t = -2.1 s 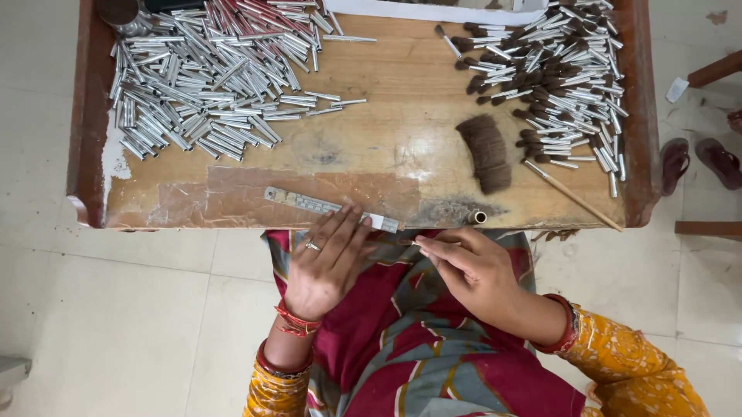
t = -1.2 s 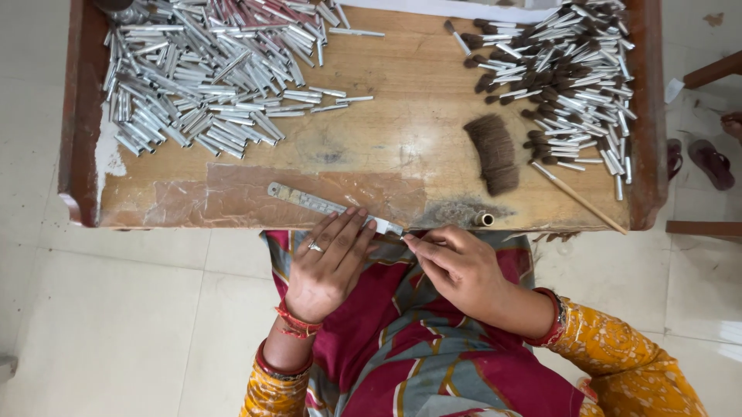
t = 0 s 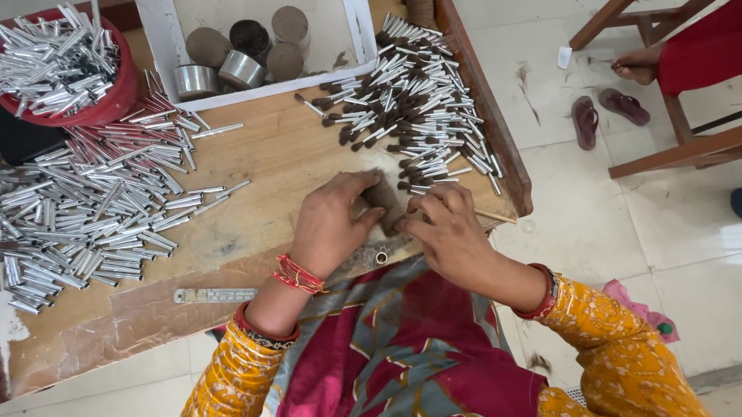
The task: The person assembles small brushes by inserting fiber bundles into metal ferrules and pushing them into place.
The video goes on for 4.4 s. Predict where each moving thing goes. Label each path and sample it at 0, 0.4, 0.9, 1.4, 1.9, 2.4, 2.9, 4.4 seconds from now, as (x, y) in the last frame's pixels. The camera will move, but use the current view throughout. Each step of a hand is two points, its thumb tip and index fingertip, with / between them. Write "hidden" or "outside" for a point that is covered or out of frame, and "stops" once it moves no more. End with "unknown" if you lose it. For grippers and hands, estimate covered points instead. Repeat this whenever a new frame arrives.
small tuft of brown fibers: hidden hidden (398, 244) (390, 244) (386, 274) (395, 296) (381, 279) (386, 268)
left hand: (379, 212)/(375, 179) (394, 229)/(378, 159) (389, 225)/(376, 162) (334, 247)/(309, 212) (373, 296)/(367, 274) (382, 298)/(383, 299) (366, 288)/(366, 287) (373, 280)/(347, 249)
right hand: (426, 238)/(401, 226) (414, 246)/(405, 236) (414, 253)/(409, 248) (412, 256)/(395, 241) (412, 287)/(397, 269) (400, 313)/(386, 286) (403, 279)/(398, 271) (391, 289)/(379, 247)

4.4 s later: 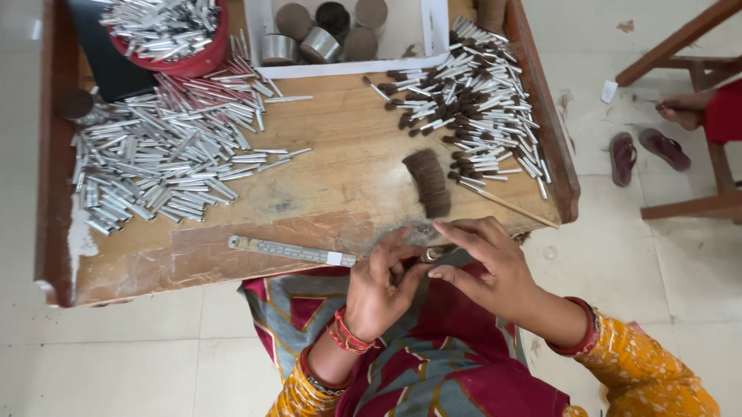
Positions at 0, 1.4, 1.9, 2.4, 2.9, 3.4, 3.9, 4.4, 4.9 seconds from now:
small tuft of brown fibers: (438, 251) (435, 243) (426, 243) (428, 243) (427, 240) (426, 240) (435, 258) (434, 283) (431, 287)
silver metal ferrule: hidden (266, 186) hidden hidden hidden hidden (426, 276) (429, 292) (434, 288)
left hand: (420, 264)/(403, 228) (274, 188)/(268, 179) (382, 251)/(371, 235) (432, 253)/(415, 234) (424, 247)/(417, 235) (423, 250)/(418, 236) (427, 279)/(436, 275) (429, 290)/(436, 287) (417, 289)/(420, 289)
right hand: (438, 273)/(435, 230) (438, 253)/(428, 235) (431, 255)/(422, 236) (436, 256)/(424, 233) (436, 258)/(423, 229) (431, 247)/(425, 233) (453, 267)/(446, 259) (452, 287)/(443, 280) (447, 302)/(436, 279)

